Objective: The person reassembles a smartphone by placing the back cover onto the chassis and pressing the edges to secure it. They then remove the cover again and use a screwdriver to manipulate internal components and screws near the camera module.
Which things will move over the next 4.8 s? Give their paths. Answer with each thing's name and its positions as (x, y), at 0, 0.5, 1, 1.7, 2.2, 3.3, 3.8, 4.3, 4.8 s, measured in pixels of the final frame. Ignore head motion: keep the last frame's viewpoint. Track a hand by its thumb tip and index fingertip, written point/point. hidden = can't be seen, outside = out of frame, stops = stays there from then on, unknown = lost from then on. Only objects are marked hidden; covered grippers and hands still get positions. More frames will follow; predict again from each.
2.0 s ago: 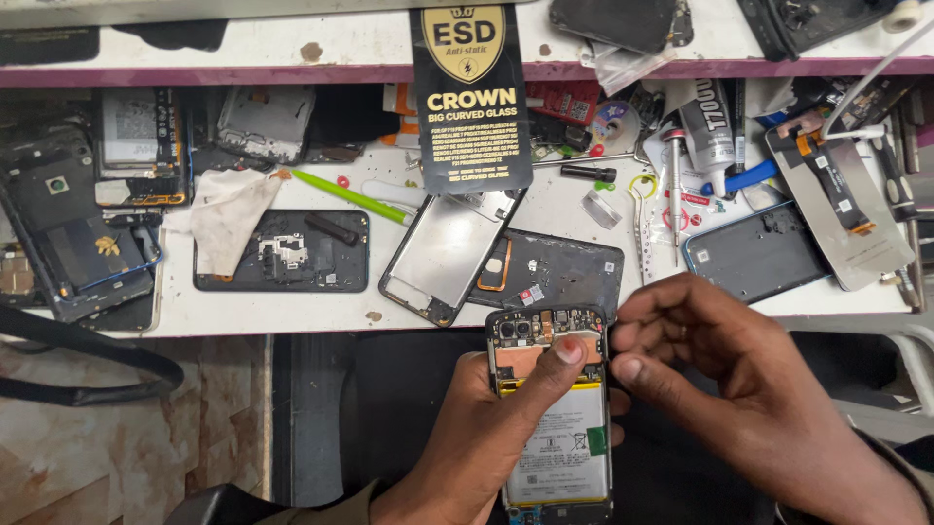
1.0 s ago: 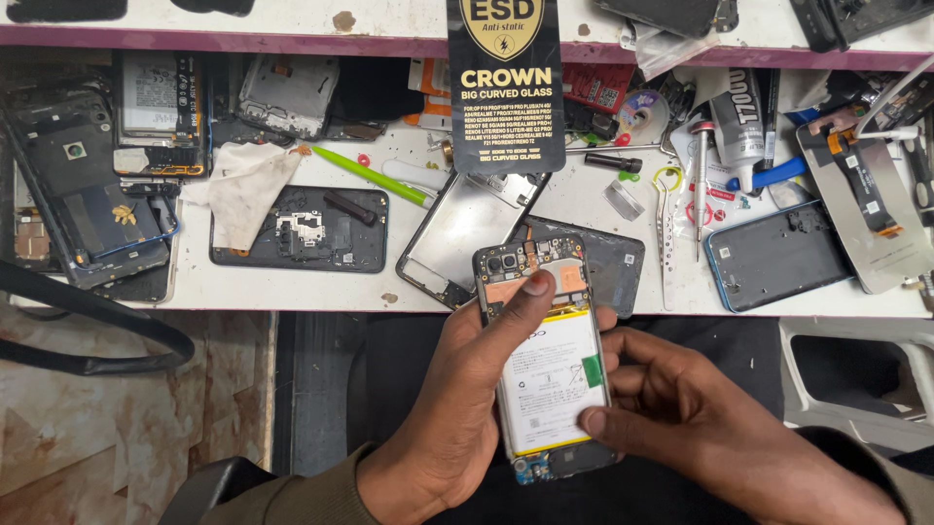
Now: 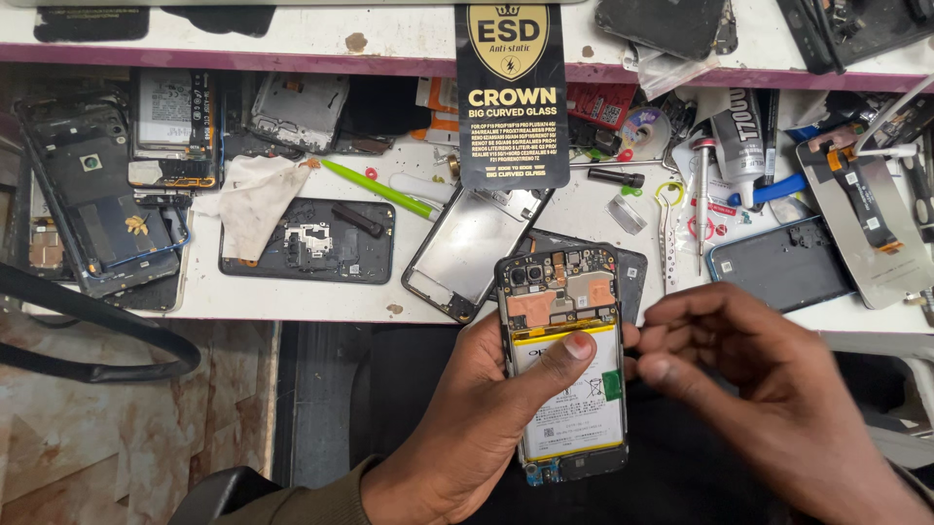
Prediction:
smartphone with exposed battery and circuit board: (563, 366) (584, 380) (585, 381) (563, 368) (545, 347) (441, 341) (429, 342) stops
black phone back housing frame with silver inner plate: (476, 244) (476, 244) (476, 244) (476, 244) (476, 244) (476, 244) (489, 228) (494, 236) (611, 257)
left hand: (585, 344)/(604, 323) (609, 365)/(631, 348) (613, 363)/(638, 332) (590, 350)/(606, 315) (570, 331)/(583, 298) (420, 259)/(460, 274) (406, 262)/(451, 273) (396, 261)/(439, 276) (347, 264)/(431, 253)
right hand: (656, 366)/(659, 323) (646, 384)/(648, 353) (645, 379)/(672, 356) (594, 425)/(601, 331) (609, 429)/(609, 405) (606, 236)/(606, 224) (578, 181)/(564, 196) (589, 176)/(583, 200) (722, 155)/(709, 178)

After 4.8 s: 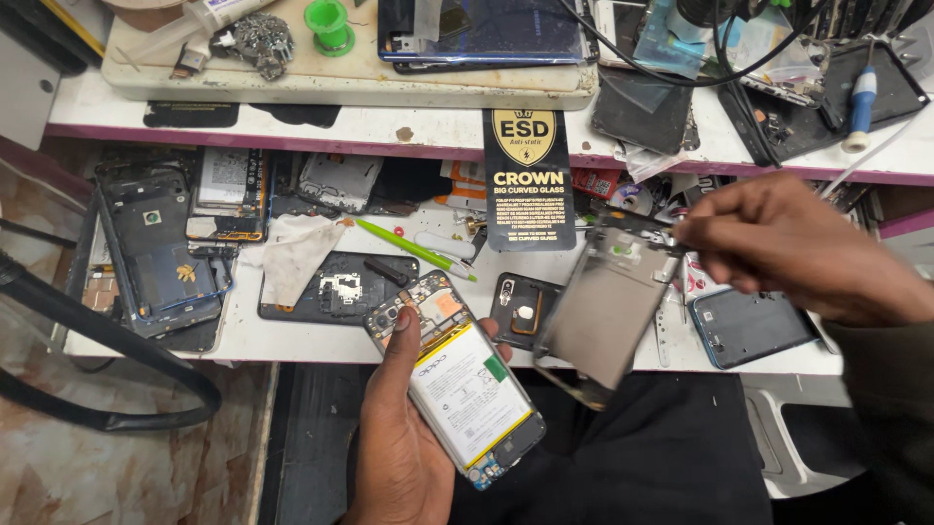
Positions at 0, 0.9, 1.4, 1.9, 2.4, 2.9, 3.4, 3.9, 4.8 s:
smartphone with exposed battery and circuit board: (455, 379) (544, 419) (538, 408) (538, 409) (526, 412) (507, 407) (522, 401) (521, 399) (586, 367)
black phone back housing frame with silver inner plate: (610, 309) (630, 416) (648, 375) (598, 402) (536, 408) (533, 388) (522, 389) (516, 390) (586, 344)
left hand: (393, 309)/(456, 303) (478, 336)/(552, 315) (444, 328)/(560, 328) (441, 331)/(550, 328) (420, 330)/(556, 337) (415, 339)/(535, 326) (421, 344)/(536, 326) (413, 338)/(535, 320) (511, 357)/(483, 300)
right hand: (692, 230)/(682, 248) (652, 289)/(674, 312) (661, 248)/(680, 260) (596, 353)/(602, 316) (579, 460)/(584, 347) (555, 488)/(586, 364) (552, 497)/(545, 404) (550, 504)/(534, 407) (659, 414)/(640, 364)

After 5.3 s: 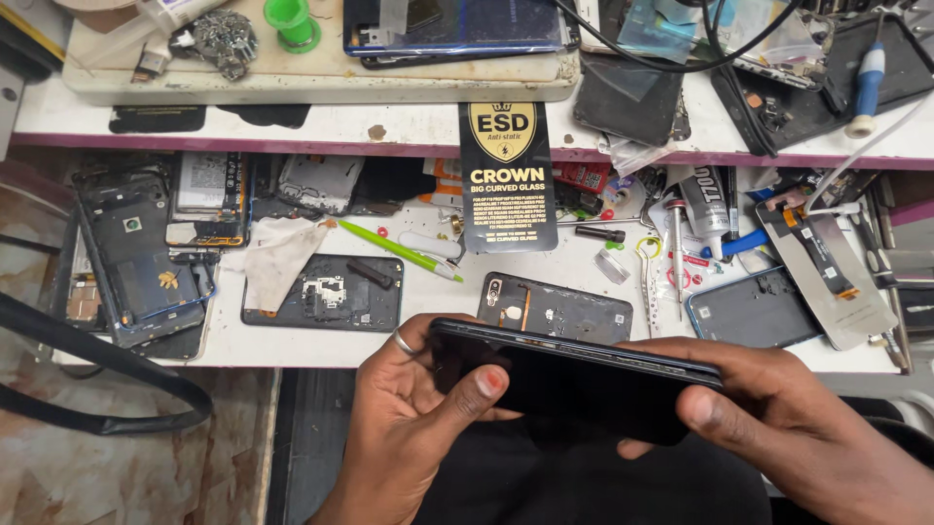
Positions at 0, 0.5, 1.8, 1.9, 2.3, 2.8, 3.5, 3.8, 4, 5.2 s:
smartphone with exposed battery and circuit board: (575, 379) (580, 379) (582, 391) (586, 395) (590, 421) (590, 399) (587, 401) (589, 399) (591, 396) (601, 392)
black phone back housing frame with silver inner plate: (578, 349) (582, 345) (584, 370) (589, 374) (590, 417) (590, 380) (587, 387) (589, 393) (591, 392) (604, 452)
left hand: (493, 372)/(486, 320) (499, 370)/(496, 319) (490, 378)/(507, 360) (498, 384)/(511, 364) (543, 442)/(549, 412) (492, 397)/(508, 371) (493, 401)/(502, 374) (504, 416)/(514, 387) (518, 423)/(525, 386) (451, 346)/(502, 305)
right hand: (677, 383)/(637, 361) (681, 367)/(639, 360) (678, 385)/(646, 364) (679, 394)/(642, 358) (639, 433)/(622, 391) (665, 426)/(636, 364) (689, 409)/(645, 365) (690, 408)/(641, 341) (692, 400)/(642, 338) (663, 337)/(634, 338)

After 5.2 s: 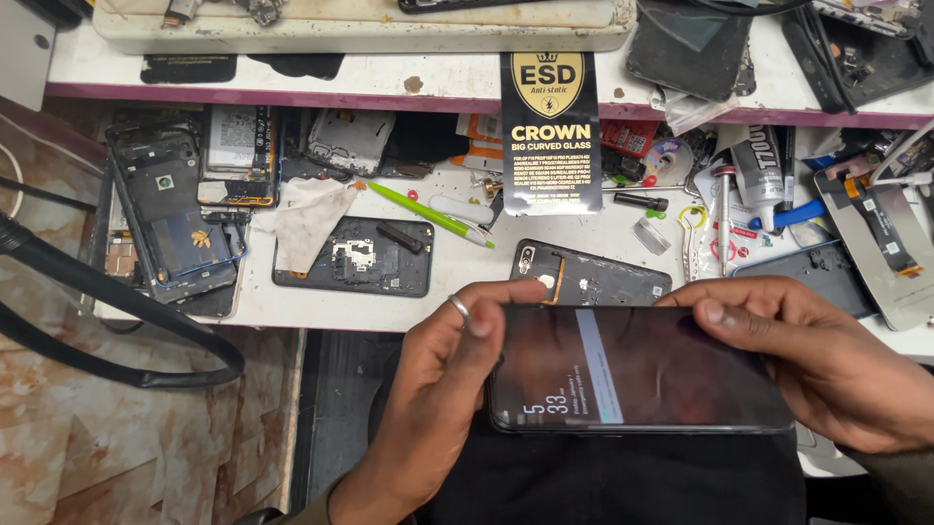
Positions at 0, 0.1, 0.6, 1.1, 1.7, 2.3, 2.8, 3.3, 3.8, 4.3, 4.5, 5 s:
smartphone with exposed battery and circuit board: (638, 369) (643, 369) (647, 393) (644, 401) (622, 398) (632, 403) (636, 411) (643, 427) (646, 442) (682, 435) (689, 435) (689, 441)
black phone back housing frame with silver inner plate: (639, 430) (646, 427) (652, 432) (649, 438) (622, 415) (632, 418) (636, 431) (639, 456) (651, 476) (681, 462) (686, 466) (686, 482)
left hand: (483, 319)/(536, 276) (451, 358)/(527, 270) (610, 481)/(578, 411) (609, 464)/(588, 417) (605, 443)/(571, 397) (599, 436)/(563, 393) (606, 445)/(570, 402) (618, 483)/(587, 429) (634, 503)/(611, 451) (640, 516)/(632, 431) (620, 504)/(635, 439) (599, 489)/(629, 449)
right hand: (706, 312)/(672, 313) (714, 312)/(679, 315) (689, 322)/(652, 345) (687, 341)/(659, 359) (676, 305)/(644, 366) (700, 430)/(677, 387) (703, 454)/(679, 386) (695, 455)/(678, 425) (680, 479)/(672, 440) (721, 468)/(727, 423) (740, 472)/(734, 421) (741, 499)/(734, 434)

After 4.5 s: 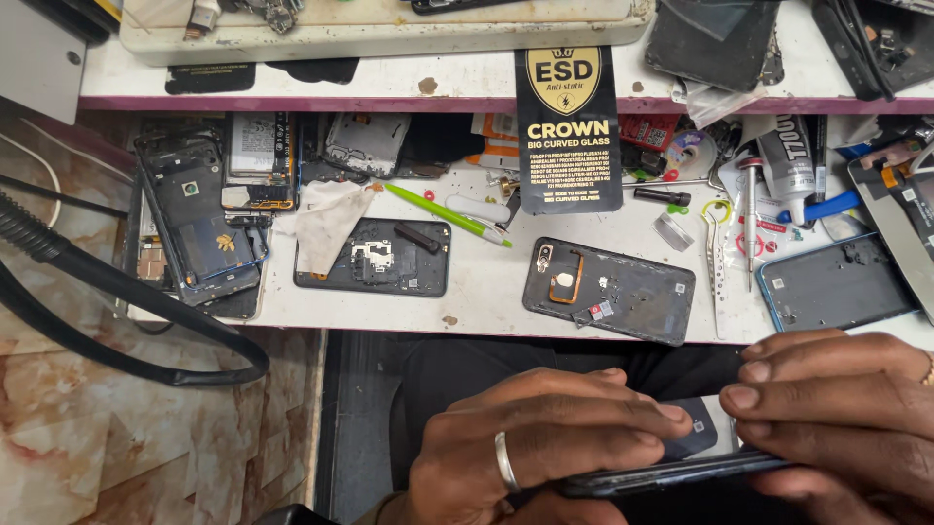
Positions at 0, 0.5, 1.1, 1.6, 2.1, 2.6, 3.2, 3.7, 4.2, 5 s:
smartphone with exposed battery and circuit board: (703, 442) (704, 447) (696, 436) (685, 438) (678, 440) (700, 450) (688, 449) (680, 449) (683, 453) (725, 409)
black phone back housing frame with silver inner plate: (700, 474) (701, 489) (704, 476) (683, 479) (678, 477) (722, 493) (799, 517) (812, 519) (753, 521) (725, 409)
left hand: (629, 515)/(645, 448) (606, 501)/(639, 458) (643, 492)/(599, 457) (480, 461)/(558, 452) (574, 495)/(547, 433) (540, 477)/(539, 451) (560, 495)/(563, 484) (563, 505)/(564, 480) (588, 505)/(595, 501) (579, 413)/(558, 380)
right hand: (758, 479)/(752, 426) (761, 506)/(753, 438) (737, 488)/(754, 381) (827, 505)/(776, 428) outside/(762, 423) (930, 503)/(785, 441) outside/(795, 469) outside/(798, 465) outside/(779, 497) (786, 454)/(787, 399)

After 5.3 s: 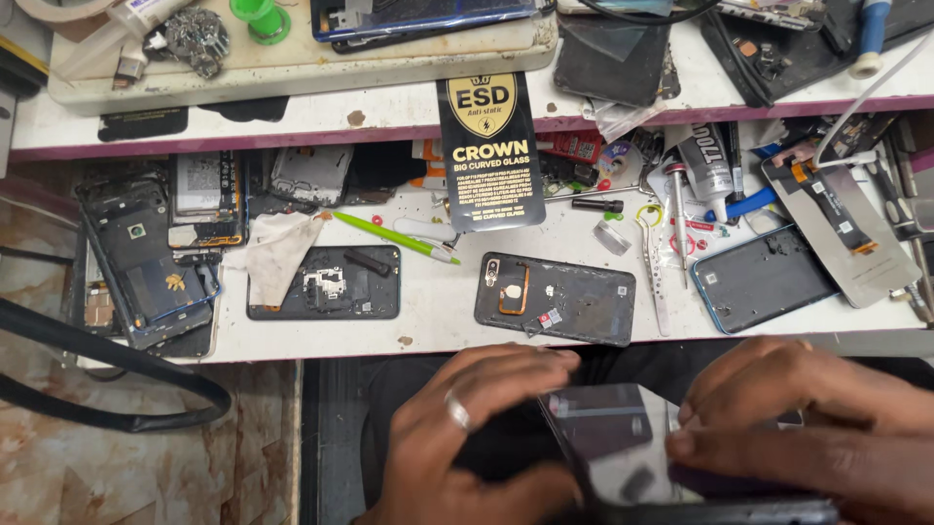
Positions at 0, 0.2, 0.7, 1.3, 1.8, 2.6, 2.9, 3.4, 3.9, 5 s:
smartphone with exposed battery and circuit board: (642, 459) (623, 438) (594, 433) (602, 453) (604, 493) (628, 411) (613, 426) (596, 402) (644, 452) (613, 448)
black phone back housing frame with silver inner plate: (700, 512) hidden hidden hidden (609, 503) (628, 447) (613, 473) (595, 450) (653, 473) hidden
left hand: (571, 463)/(550, 385) (607, 509)/(616, 489) (617, 522)/(618, 500) (609, 516)/(613, 495) outside/(592, 471) (548, 476)/(499, 393) (576, 493)/(539, 432) (514, 471)/(485, 421) (598, 474)/(590, 424) (548, 434)/(572, 421)
right hand: (732, 510)/(683, 445) outside/(643, 456) outside/(614, 453) outside/(611, 463) (644, 522)/(617, 454) (685, 449)/(681, 408) (687, 491)/(667, 434) (721, 486)/(710, 410) (685, 510)/(682, 432) (665, 517)/(668, 501)

